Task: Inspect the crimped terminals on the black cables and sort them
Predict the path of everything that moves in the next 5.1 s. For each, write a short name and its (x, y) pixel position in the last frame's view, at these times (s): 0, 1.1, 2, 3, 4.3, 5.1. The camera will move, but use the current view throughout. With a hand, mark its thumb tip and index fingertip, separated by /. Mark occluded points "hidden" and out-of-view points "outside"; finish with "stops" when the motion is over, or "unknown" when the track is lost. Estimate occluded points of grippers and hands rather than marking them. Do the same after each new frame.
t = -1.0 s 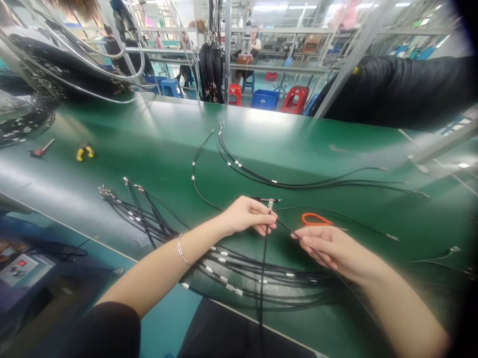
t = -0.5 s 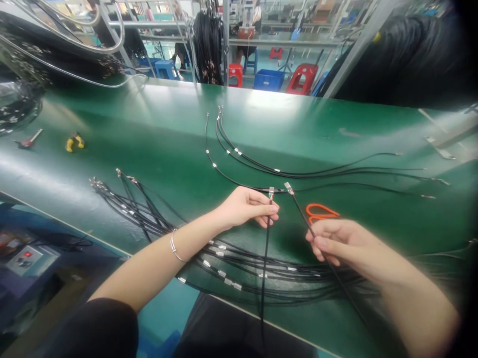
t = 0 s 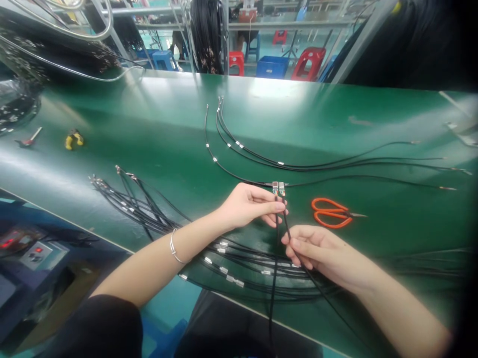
black cable with crimped terminals: (274, 278) (281, 297) (284, 300) (282, 296) (282, 283) (279, 286)
black pen-shaped tool: (269, 186) (269, 186) (269, 186) (269, 186) (321, 170) (355, 259)
left hand: (292, 211)/(288, 207) (313, 263)/(305, 265) (312, 257)/(306, 262) (310, 260)/(306, 263) (302, 230)/(299, 207) (305, 237)/(302, 211)
right hand: (287, 240)/(281, 245) (301, 219)/(315, 241) (291, 219)/(299, 243) (291, 218)/(299, 242) (323, 175)/(323, 177) (306, 229)/(305, 218)

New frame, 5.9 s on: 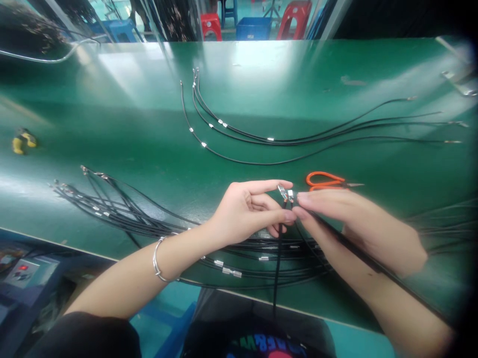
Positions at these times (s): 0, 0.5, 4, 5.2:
black cable with crimped terminals: (291, 161) (291, 161) (251, 275) (272, 269)
black pen-shaped tool: (362, 255) (355, 271) (308, 195) (308, 195)
left hand: (304, 221)/(296, 189) (301, 218)/(294, 191) (297, 209)/(286, 204) (297, 188)/(285, 178)
right hand: (305, 220)/(294, 206) (307, 224)/(296, 209) (383, 228)/(357, 221) (295, 233)/(294, 230)

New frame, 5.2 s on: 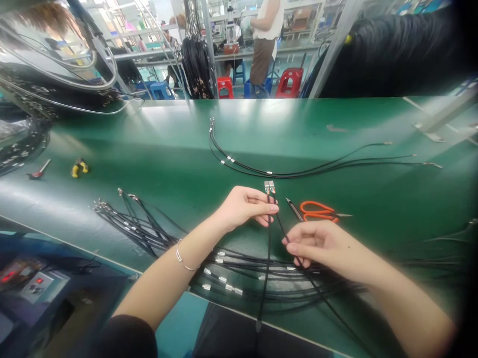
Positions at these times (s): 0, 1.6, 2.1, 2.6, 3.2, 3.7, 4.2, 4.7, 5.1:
black cable with crimped terminals: (288, 173) (288, 173) (288, 173) (288, 173) (283, 175) (291, 157) (255, 276) (258, 282) (265, 286)

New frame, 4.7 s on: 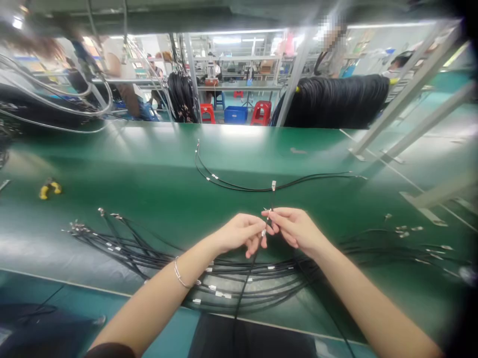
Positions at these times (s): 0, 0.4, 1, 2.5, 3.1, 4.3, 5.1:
black cable with crimped terminals: (245, 283) (255, 273) (250, 269) (270, 271) (271, 275) (272, 281) (271, 284)
left hand: (269, 223)/(272, 234) (273, 255)/(273, 244) (264, 228)/(257, 223) (283, 262)/(274, 254) (284, 265)/(275, 257) (282, 268)/(276, 261) (283, 267)/(277, 262)
right hand: (270, 214)/(266, 220) (277, 212)/(278, 223) (265, 238)/(268, 238) (283, 218)/(298, 239) (283, 218)/(301, 241) (273, 224)/(293, 243) (273, 226)/(287, 244)

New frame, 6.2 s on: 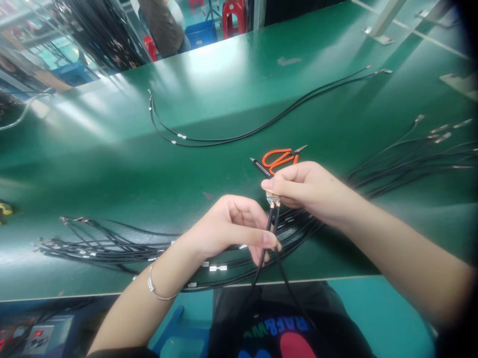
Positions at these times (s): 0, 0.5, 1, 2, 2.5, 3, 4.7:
black cable with crimped terminals: (258, 273) (256, 274) (254, 268) (205, 261) (90, 262) hidden hidden
black cable with one bare end: (254, 130) (254, 130) (254, 130) (254, 130) (254, 130) (248, 134) (221, 284)
left hand: (277, 244)/(266, 235) (274, 244)/(264, 236) (276, 242)/(267, 232) (195, 165)/(189, 170) outside (121, 170)/(147, 179) (230, 187)/(237, 186)
right hand: (257, 183)/(285, 202) (258, 182)/(292, 200) (272, 181)/(301, 200) (267, 262)/(268, 266) unknown

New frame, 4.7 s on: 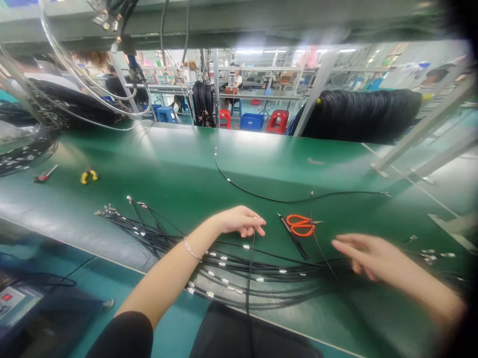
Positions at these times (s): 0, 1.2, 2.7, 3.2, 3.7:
black cable with one bare end: (249, 288) (269, 263) hidden hidden hidden
left hand: (267, 225)/(267, 228) (289, 255)/(274, 251) unknown
right hand: (334, 242)/(337, 242) (282, 224)/(284, 238) unknown

